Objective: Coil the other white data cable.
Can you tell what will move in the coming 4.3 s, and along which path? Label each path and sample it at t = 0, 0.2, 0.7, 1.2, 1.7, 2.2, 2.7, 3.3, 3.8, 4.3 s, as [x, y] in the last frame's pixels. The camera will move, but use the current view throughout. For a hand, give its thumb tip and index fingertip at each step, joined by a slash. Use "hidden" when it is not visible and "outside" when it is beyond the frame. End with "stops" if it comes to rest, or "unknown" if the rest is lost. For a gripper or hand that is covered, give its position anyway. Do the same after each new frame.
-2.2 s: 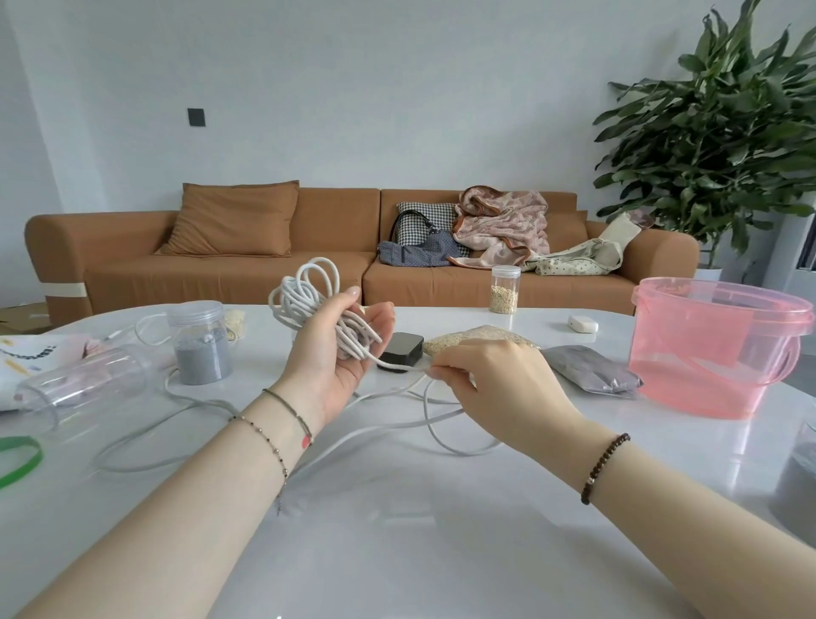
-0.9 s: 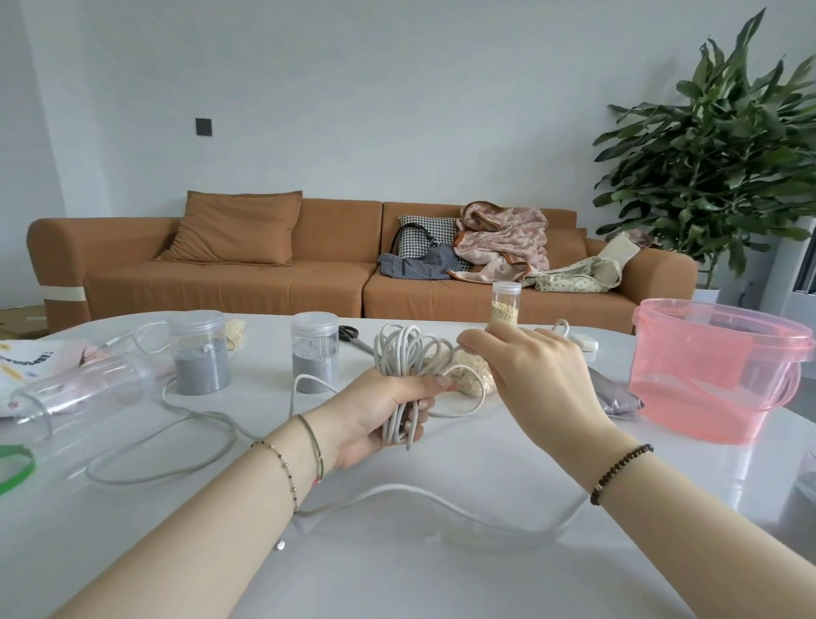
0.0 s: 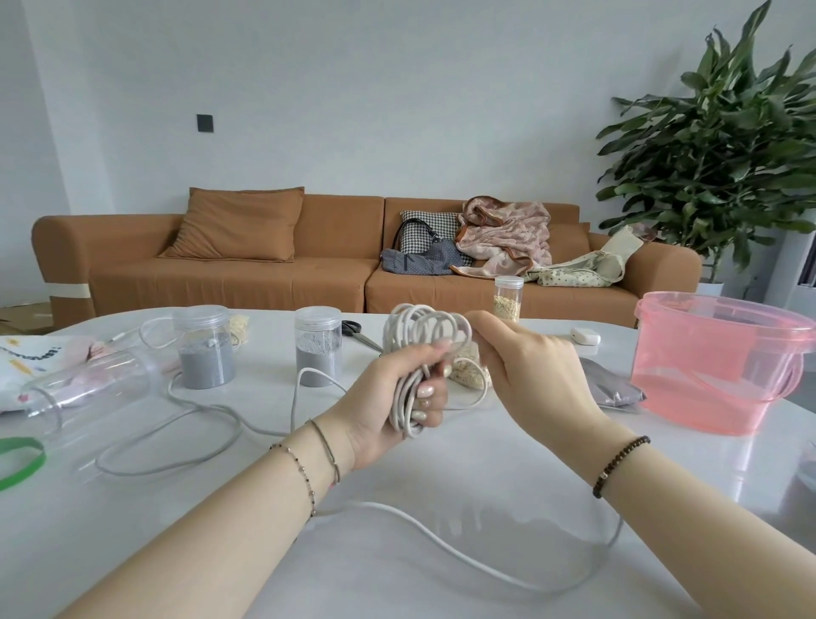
long white data cable: [414, 342] [388, 347] [404, 355] [371, 338] [392, 351] [380, 350] [385, 354] [414, 383] [382, 375] [428, 423]
left hand: [454, 343]/[441, 370] [417, 320]/[418, 351] [437, 339]/[446, 361] [405, 322]/[402, 334] [405, 304]/[413, 336] [395, 307]/[390, 340] [404, 315]/[403, 343] [442, 368]/[449, 372] [402, 351]/[397, 356] [477, 411]/[450, 440]
right hand: [484, 332]/[466, 328] [460, 344]/[466, 357] [427, 388]/[441, 393] [415, 394]/[422, 402] [401, 414]/[429, 428] [429, 372]/[456, 404] [447, 370]/[459, 401] [449, 369]/[477, 372] [454, 353]/[460, 364] [458, 353]/[463, 369]

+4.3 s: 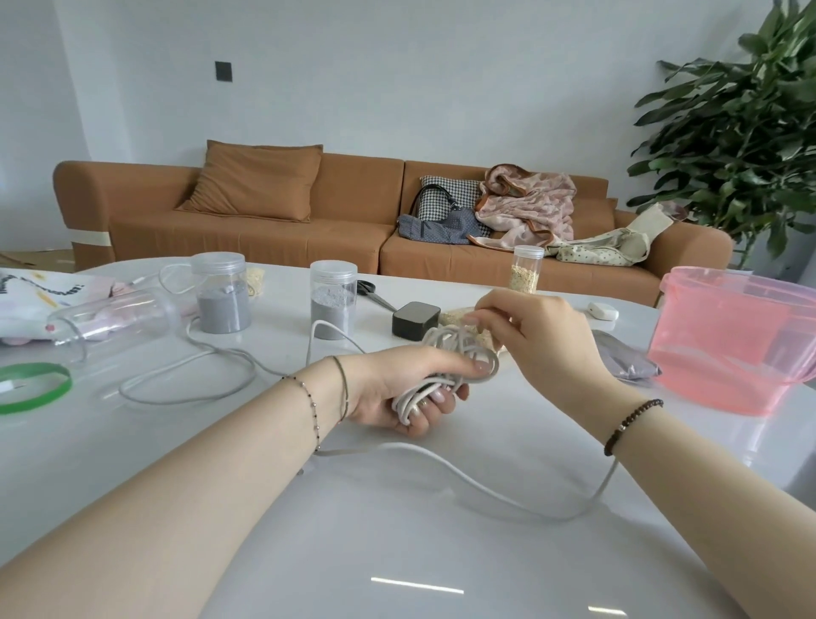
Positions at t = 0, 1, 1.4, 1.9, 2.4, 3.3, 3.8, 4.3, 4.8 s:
long white data cable: [440, 378] [418, 304] [396, 307] [394, 284] [341, 269] [388, 302] [415, 330] [411, 318] [405, 308]
left hand: [490, 369]/[460, 395] [444, 319]/[457, 323] [412, 294]/[428, 289] [420, 274]/[431, 291] [370, 244]/[381, 258] [422, 272]/[419, 286] [452, 311]/[453, 321] [447, 316]/[452, 329] [442, 313]/[435, 326]
right hand: [474, 312]/[478, 328] [470, 317]/[484, 345] [460, 325]/[459, 340] [458, 323]/[466, 341] [413, 362]/[406, 384] [460, 325]/[467, 353] [445, 338]/[475, 348] [469, 324]/[465, 336] [468, 312]/[498, 331]

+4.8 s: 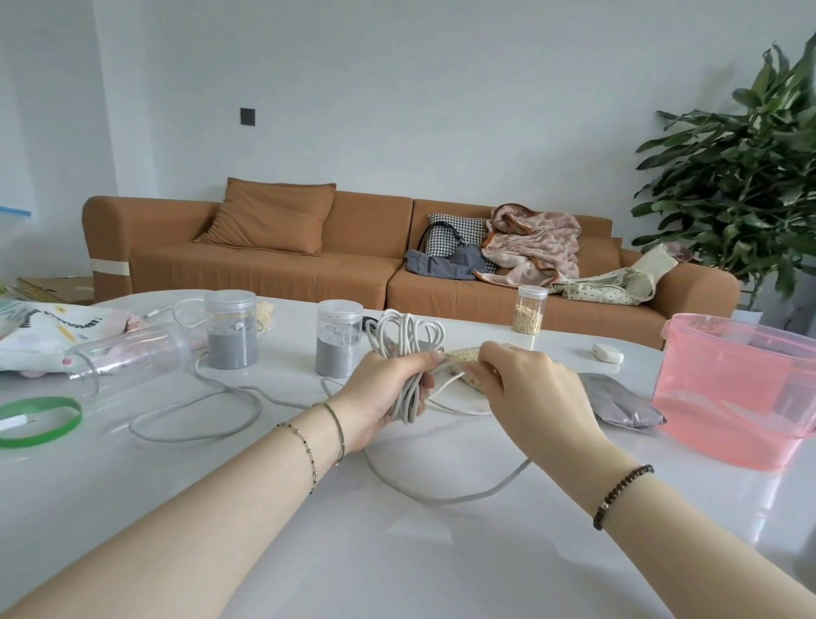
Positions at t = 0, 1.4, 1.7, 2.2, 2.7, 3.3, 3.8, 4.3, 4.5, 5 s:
long white data cable: [408, 351] [379, 332] [398, 340] [414, 339] [399, 333] [406, 337] [384, 308] [406, 348] [407, 351] [415, 367]
left hand: [444, 357]/[437, 369] [400, 322]/[397, 327] [418, 328]/[420, 339] [457, 340]/[467, 338] [427, 319]/[428, 340] [423, 307]/[427, 314] [426, 308]/[423, 315] [430, 329]/[429, 339] [433, 333]/[431, 344] [441, 355]/[449, 364]
right hand: [469, 357]/[498, 376] [466, 340]/[460, 358] [461, 346]/[460, 354] [455, 368]/[461, 379] [445, 371]/[457, 395] [412, 410]/[444, 446] [438, 383]/[457, 416] [441, 389]/[451, 416] [442, 384]/[501, 402] [466, 371]/[467, 389]

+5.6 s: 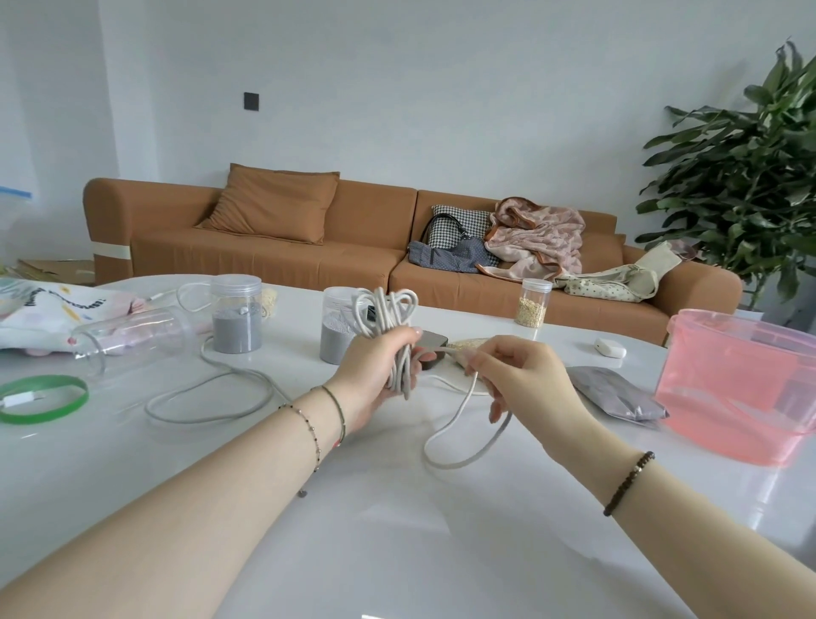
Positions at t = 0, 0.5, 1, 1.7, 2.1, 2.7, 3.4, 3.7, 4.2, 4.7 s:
long white data cable: [399, 347] [436, 372] [449, 369] [438, 378] [424, 366] [385, 333] [403, 348] [408, 360] [399, 366] [401, 372]
left hand: [421, 334]/[421, 339] [471, 361]/[475, 372] [499, 407]/[480, 410] [467, 385]/[469, 376] [447, 374]/[455, 368] [413, 341]/[413, 341] [422, 330]/[430, 343] [437, 353]/[425, 359] [433, 356]/[429, 362] [432, 353]/[433, 374]
right hand: [466, 350]/[470, 377] [498, 319]/[491, 324] [490, 351]/[486, 351] [500, 338]/[505, 349] [476, 351]/[485, 375] [438, 381]/[444, 407] [413, 406]/[438, 429] [434, 397]/[440, 403] [457, 368]/[459, 375] [460, 368]/[460, 375]

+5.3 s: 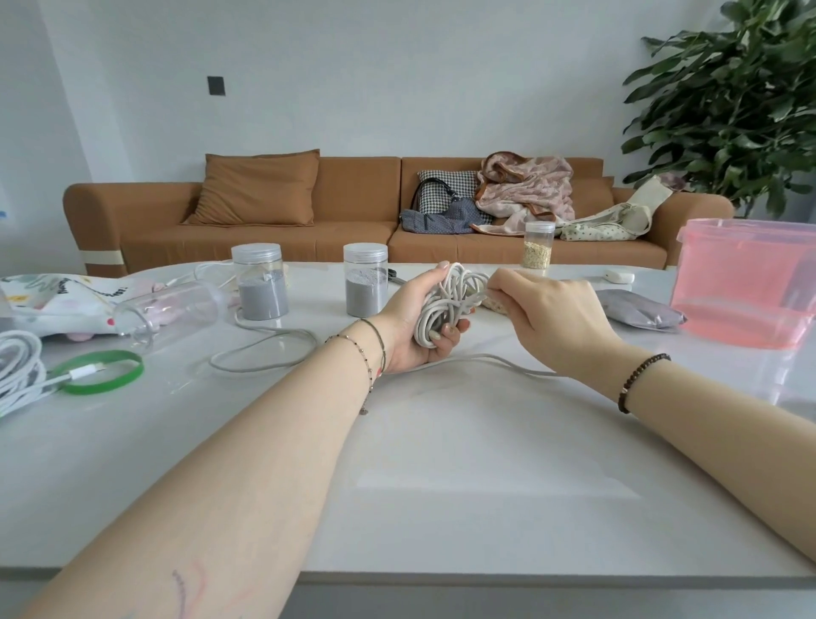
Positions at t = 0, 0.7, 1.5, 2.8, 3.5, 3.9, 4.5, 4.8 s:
long white data cable: [446, 304] [467, 317] [445, 297] [406, 266] [411, 275] [441, 280] [423, 288] [446, 297]
left hand: [454, 268]/[470, 309] [482, 278]/[474, 328] [455, 282]/[469, 299] [430, 268]/[426, 271] [420, 256]/[422, 260] [456, 262]/[462, 270] [440, 276]/[439, 283] [462, 285]/[464, 291]
right hand: [499, 289]/[502, 297] [514, 272]/[507, 272] [510, 277]/[503, 302] [467, 294]/[459, 318] [447, 332]/[435, 348] [450, 336]/[462, 362] [462, 329]/[475, 342] [478, 314]/[525, 316]

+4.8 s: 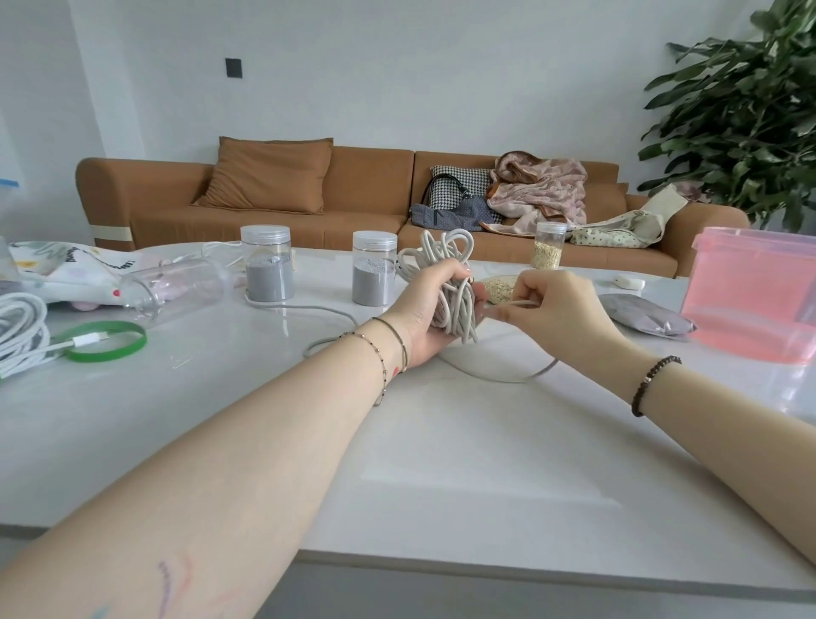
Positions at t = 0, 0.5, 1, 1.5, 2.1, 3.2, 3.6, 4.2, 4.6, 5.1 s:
long white data cable: [454, 288] [464, 306] [466, 308] [448, 294] [473, 310] [468, 291] [435, 288] [452, 304] [448, 270] [354, 241]
left hand: [471, 277]/[473, 284] [484, 295]/[487, 304] [488, 298]/[490, 310] [463, 286]/[469, 292] [473, 239]/[494, 312] [493, 323]/[494, 330] [451, 279]/[462, 289] [475, 298]/[487, 304] [484, 281]/[476, 289] [385, 238]/[383, 254]
right hand: [485, 308]/[533, 312] [485, 304]/[509, 304] [496, 308]/[536, 306] [510, 279]/[522, 296] [510, 274]/[528, 277] [517, 247]/[529, 292] [497, 266]/[504, 308] [488, 295]/[498, 327] [483, 302]/[472, 318] [462, 285]/[485, 316]

